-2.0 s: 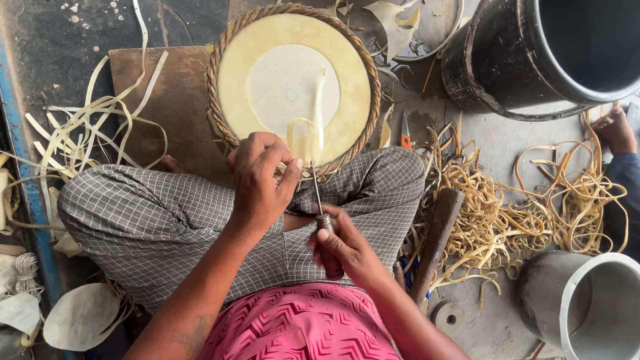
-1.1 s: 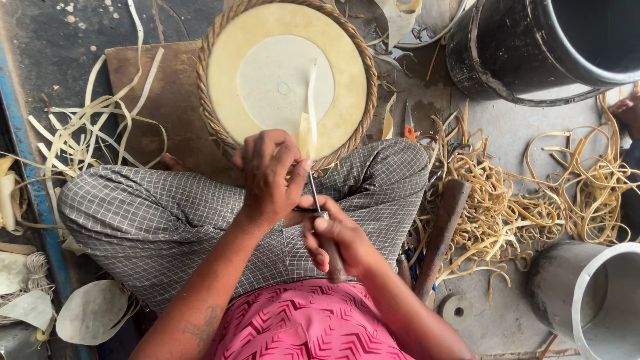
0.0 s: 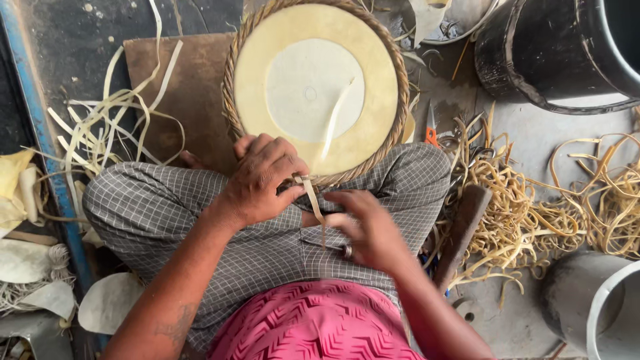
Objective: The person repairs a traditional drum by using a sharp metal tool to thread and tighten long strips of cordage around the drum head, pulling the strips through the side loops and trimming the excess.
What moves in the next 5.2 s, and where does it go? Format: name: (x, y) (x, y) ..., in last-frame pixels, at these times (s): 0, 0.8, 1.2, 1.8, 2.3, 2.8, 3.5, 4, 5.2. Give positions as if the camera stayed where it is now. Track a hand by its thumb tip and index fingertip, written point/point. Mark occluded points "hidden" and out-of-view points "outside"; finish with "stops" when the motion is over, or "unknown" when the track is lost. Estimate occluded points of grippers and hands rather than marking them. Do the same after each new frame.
drum with braided rim: (315, 90) (312, 90) (311, 95) (306, 89) (303, 87) (302, 87) (304, 90) (292, 91) (307, 90)
wooden-handled awl: (348, 252) (367, 258) (460, 186) (384, 126) (382, 190) (355, 222) (335, 246) stops
pale hide lacing strip: (312, 196) (326, 208) (325, 206) (325, 202) (323, 199) (324, 200) (332, 209) (337, 194) (326, 208)
left hand: (301, 193)/(303, 175) (312, 189)/(308, 175) (314, 191)/(307, 178) (318, 187)/(308, 174) (316, 186)/(308, 173) (313, 183)/(307, 174) (328, 179)/(331, 174) (331, 191)/(321, 189) (320, 170)/(311, 169)
right hand: (329, 225)/(325, 216) (368, 276)/(365, 248) (481, 204)/(517, 155) (409, 142)/(456, 124) (396, 223)/(382, 187) (351, 246)/(356, 207) (362, 191)/(344, 197) (359, 221)/(352, 203) (324, 236)/(309, 215)

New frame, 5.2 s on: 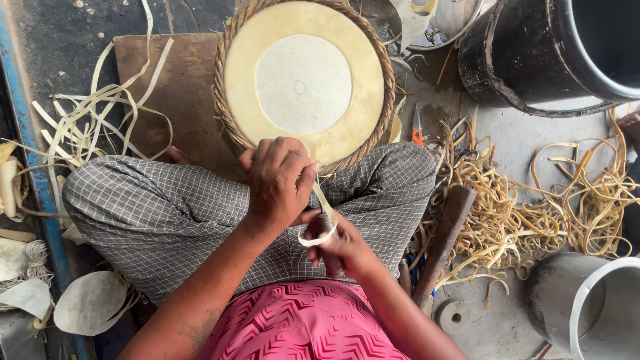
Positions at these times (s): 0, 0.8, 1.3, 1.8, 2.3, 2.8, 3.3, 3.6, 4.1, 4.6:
drum with braided rim: (304, 86) (302, 92) (304, 90) (307, 86) (309, 87) (307, 69) (298, 67) (296, 67) (284, 66) (292, 61)
wooden-handled awl: (328, 245) hidden hidden (397, 253) (380, 256) (366, 257) (384, 177) (358, 141) (347, 122) (339, 113)
pale hide lacing strip: (322, 205) (308, 207) (306, 215) (307, 214) (315, 211) (323, 172) (313, 48) (305, 27) (305, 44) (344, 42)
left hand: (316, 167)/(307, 166) (289, 178)/(299, 170) (297, 188)/(289, 159) (289, 187)/(299, 165) (290, 188)/(295, 169) (302, 153)/(300, 137) (318, 79)/(299, 46) (294, 61)/(282, 34) (289, 60)/(276, 33) (291, 53)/(278, 33)
right hand: (320, 233)/(304, 212) (350, 283)/(348, 276) (306, 204)/(294, 204) (326, 226)/(324, 239) (353, 241)/(347, 250) (368, 275)/(366, 252) (384, 199)/(391, 165) (358, 159)/(367, 124) (344, 135)/(353, 102) (335, 123)/(343, 89)

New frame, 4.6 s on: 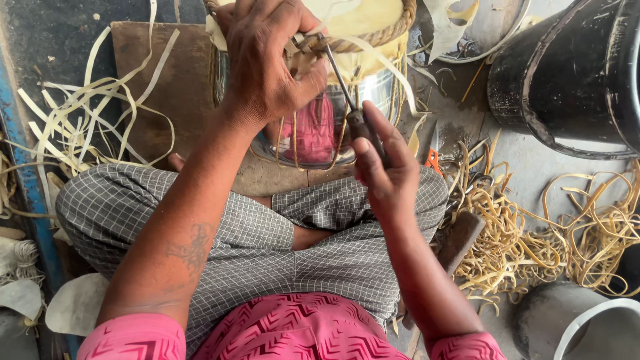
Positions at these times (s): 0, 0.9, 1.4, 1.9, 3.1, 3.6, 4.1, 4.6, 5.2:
drum with braided rim: (315, 70) (339, 107) (342, 116) (346, 127) (345, 107) (348, 101) (373, 118) (364, 98) (353, 94)
wooden-handled awl: (360, 128) (348, 211) (344, 212) (344, 212) (344, 212) (339, 207) (385, 224) (392, 275) (356, 270)
pale hide lacing strip: (375, 55) (408, 210) (364, 188) (354, 183) (364, 192) (368, 172) (414, 174) (405, 191) (379, 174)
left hand: (315, 62)/(303, 39) (357, 196)/(356, 191) (349, 185)/(343, 185) (360, 205)/(345, 200) (355, 186)/(342, 178) (364, 172)/(348, 166) (390, 169)/(398, 156) (369, 173)/(375, 175) (355, 180)/(360, 163)
right hand: (357, 140)/(367, 104) (370, 216)/(354, 214) (379, 221)/(384, 212) (366, 204)/(369, 194) (351, 228)/(359, 213) (333, 223)/(349, 198) (376, 228)/(401, 194) (375, 282)/(399, 275) (360, 187)/(358, 196)

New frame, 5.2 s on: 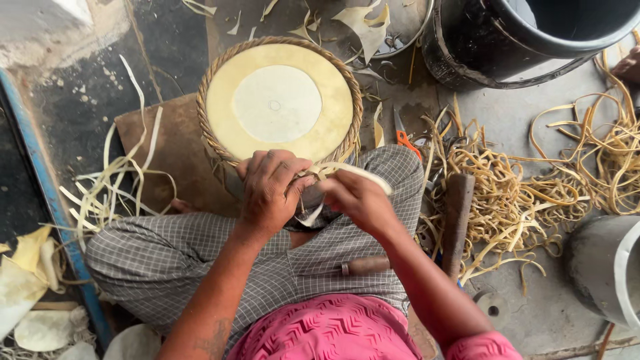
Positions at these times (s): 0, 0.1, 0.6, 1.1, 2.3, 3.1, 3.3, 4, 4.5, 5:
drum with braided rim: (279, 112) (277, 110) (274, 103) (281, 94) (265, 103) (261, 109) (262, 115) (264, 142) (270, 144) (266, 139)
wooden-handled awl: (362, 267) (362, 267) (362, 267) (358, 270) (342, 176) (332, 193) (319, 189) (329, 223) stops
pale hide lacing strip: (345, 172) (342, 171) (340, 183) (326, 145) (281, 92) (259, 76) (265, 80) (293, 148) (282, 168) (317, 193)
left hand: (311, 179)/(306, 163) (311, 179)/(306, 163) (305, 172)/(305, 154) (299, 156)/(295, 137) (308, 132)/(273, 110) (301, 131)/(266, 121) (305, 135)/(272, 126) (313, 169)/(292, 165) (308, 190)/(292, 183) (306, 193)/(294, 185)
right hand: (331, 188)/(334, 197) (328, 193)/(328, 197) (349, 205)/(344, 205) (356, 284)/(354, 256) (341, 193)/(341, 157) (335, 188)/(321, 168) (316, 194)/(320, 163) (279, 243)/(265, 235) (331, 165)/(310, 182) (324, 181)/(310, 177)

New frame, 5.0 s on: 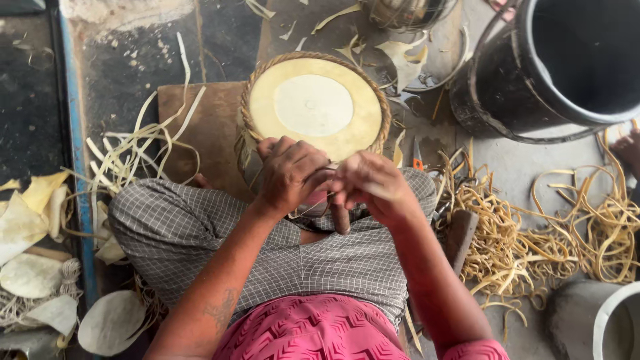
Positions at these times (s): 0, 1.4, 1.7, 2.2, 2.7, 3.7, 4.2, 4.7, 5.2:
drum with braided rim: (314, 116) (320, 112) (316, 119) (318, 117) (310, 114) (328, 105) (327, 107) (323, 111) (320, 102)
wooden-handled awl: (339, 214) (339, 214) (339, 214) (339, 214) (339, 214) (415, 238) (364, 254) stops
pale hide lacing strip: (345, 175) (338, 150) (339, 176) (338, 170) (339, 170) (355, 174) (351, 179) (348, 184) (345, 190)
left hand: (335, 173)/(326, 163) (346, 165)/(338, 160) (337, 165)/(329, 164) (338, 166)/(329, 165) (341, 156)/(333, 155) (354, 148)/(353, 147) (346, 162)/(352, 155) stops
right hand: (355, 164)/(342, 160) (352, 160)/(346, 137) (357, 163)/(362, 133) (355, 166)/(357, 147) (353, 176)/(363, 167) (392, 250)/(412, 223) (368, 247)/(368, 237) (350, 182)/(357, 184) (365, 195)/(364, 196)

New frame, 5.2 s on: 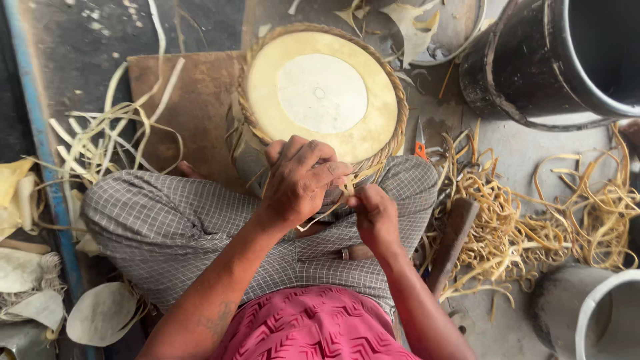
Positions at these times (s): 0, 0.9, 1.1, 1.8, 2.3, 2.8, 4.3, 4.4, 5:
drum with braided rim: (318, 104) (320, 116) (306, 114) (288, 95) (289, 111) (311, 122) stops
wooden-handled awl: (356, 252) (432, 256) (458, 183) (318, 75) (300, 118) (324, 136) stops
pale hide lacing strip: (342, 195) (331, 211) (315, 214) (315, 214) (315, 214) (315, 214) (319, 215) (317, 214) (308, 233)
left hand: (342, 177)/(351, 171) (330, 186)/(324, 178) (308, 173)/(309, 163) (300, 161)/(306, 139) (298, 178)/(296, 160) (277, 190)/(279, 182) (304, 213)/(319, 211) (304, 216)/(320, 210) (318, 234)/(320, 227)
right hand: (363, 198)/(362, 199) (447, 256)/(431, 232) (507, 169)/(479, 142) (336, 80)/(358, 58) (310, 111)/(317, 97) (340, 210)/(346, 202) (334, 238)/(331, 238) (335, 239)/(333, 235) (344, 215)/(347, 199)

